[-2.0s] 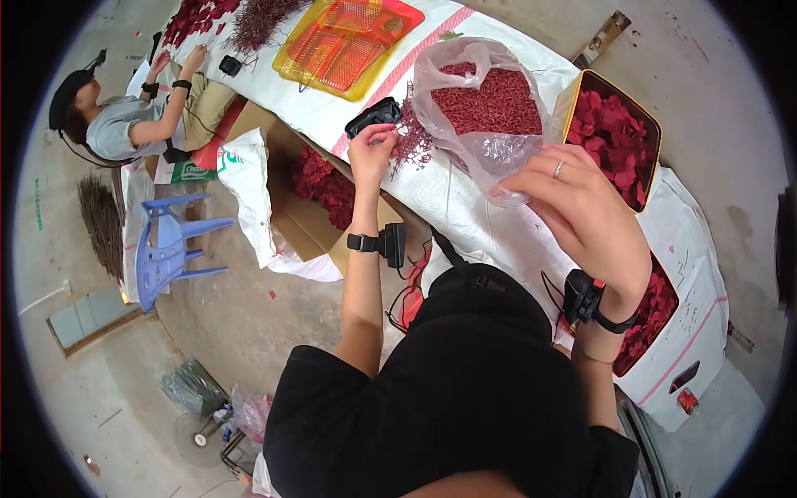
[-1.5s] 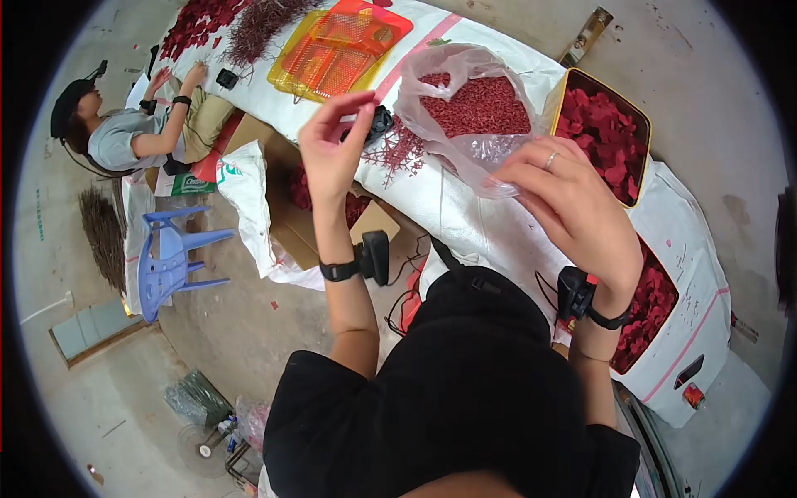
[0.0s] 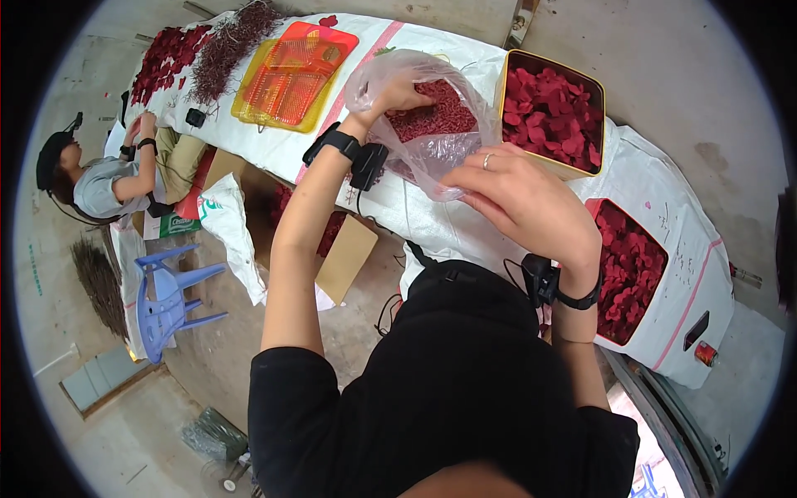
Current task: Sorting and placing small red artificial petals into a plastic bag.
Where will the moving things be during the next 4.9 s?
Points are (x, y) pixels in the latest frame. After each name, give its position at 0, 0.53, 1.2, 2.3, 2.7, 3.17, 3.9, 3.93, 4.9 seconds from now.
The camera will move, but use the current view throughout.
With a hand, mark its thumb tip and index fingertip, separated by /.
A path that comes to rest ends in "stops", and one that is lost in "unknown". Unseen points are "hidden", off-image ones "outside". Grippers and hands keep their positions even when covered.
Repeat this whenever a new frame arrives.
clear plastic bag of small red pieces: (426, 121) (422, 129) (431, 124) (470, 122) (457, 124) (430, 136) (417, 131) (414, 129) (401, 117)
left hand: (431, 100)/(436, 74) (434, 93)/(425, 94) (452, 83)/(451, 92) (470, 78)/(474, 71) (454, 71)/(457, 78) (411, 59)/(427, 72) (393, 58)/(428, 76) (391, 57)/(427, 76) (369, 49)/(386, 46)

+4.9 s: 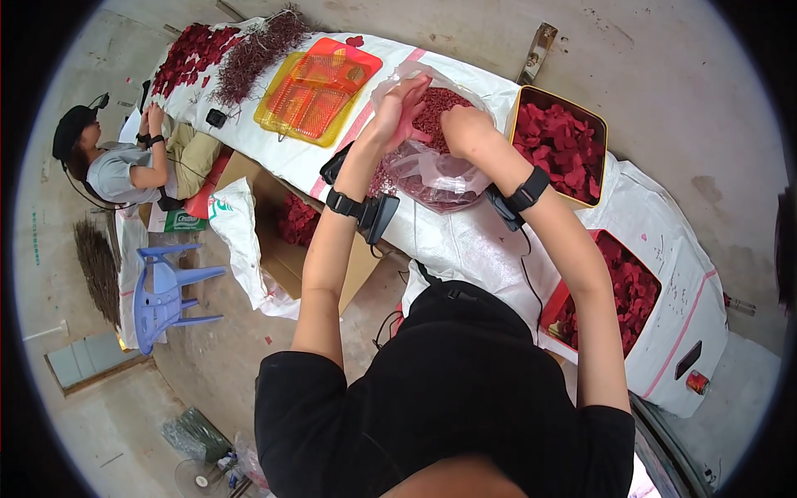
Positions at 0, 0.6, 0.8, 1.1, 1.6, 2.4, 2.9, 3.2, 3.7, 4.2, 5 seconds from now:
clear plastic bag of small red pieces: (433, 137) (416, 143) (413, 141) (376, 166) (361, 194) (345, 177) (337, 143) (348, 144) (337, 166) (331, 175) (318, 166)
left hand: (416, 79)/(426, 76) (385, 152)/(394, 127) (400, 193)/(404, 160) (412, 220)/(408, 208) (396, 257)/(392, 249) (378, 251)/(374, 243) (373, 223)/(369, 213) (377, 215)/(373, 207) (371, 233)/(367, 224) (366, 241)/(363, 233) (354, 247)/(352, 236)
right hand: (454, 138)/(449, 129) (416, 141)/(405, 114) (411, 143)/(402, 112) (405, 155)/(409, 129) (387, 132)/(398, 146) (380, 134)/(383, 132) (369, 112)/(379, 108) (372, 128)/(383, 113) (374, 123)/(380, 132) (376, 126)/(355, 133) (385, 116)/(387, 115)

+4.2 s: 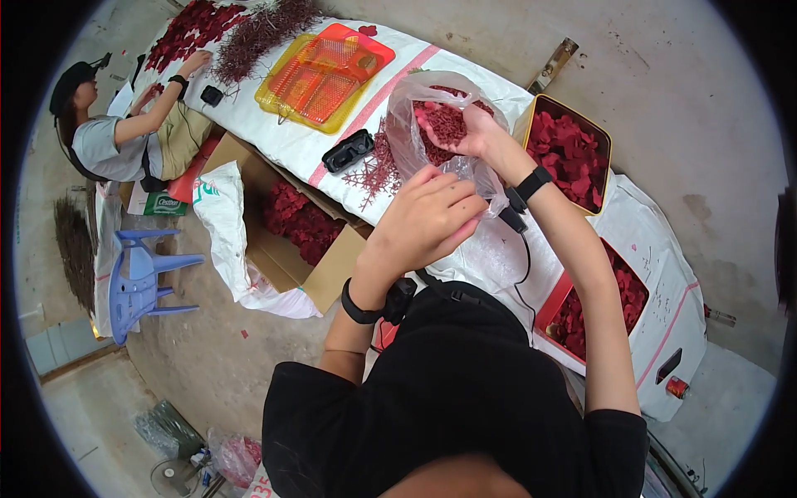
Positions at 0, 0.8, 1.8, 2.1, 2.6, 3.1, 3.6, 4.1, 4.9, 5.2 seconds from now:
clear plastic bag of small red pieces: (442, 137) (426, 125) (449, 133) (460, 143) (471, 168) (534, 184) (589, 142) (598, 118) stops
handful of small red pieces: hidden hidden hidden hidden (464, 135) (500, 134) (534, 123) (548, 111) (569, 122) (582, 116)
left hand: (473, 217)/(475, 207) (461, 222)/(464, 209) (478, 216)/(480, 206) (492, 223)/(489, 216) (496, 254)/(495, 245) (548, 277)/(552, 268) (610, 250)/(614, 239) (621, 207)/(626, 197) (623, 208)/(626, 199) (624, 204)/(631, 193)
right hand: (446, 103)/(424, 106) (444, 97)/(441, 97) (453, 129)/(461, 130) (445, 126)/(463, 132) (444, 117)/(462, 139) (477, 116)/(496, 139) (524, 91)/(522, 96) (548, 82)/(532, 73) (567, 103)/(559, 98) (580, 93)/(574, 88)

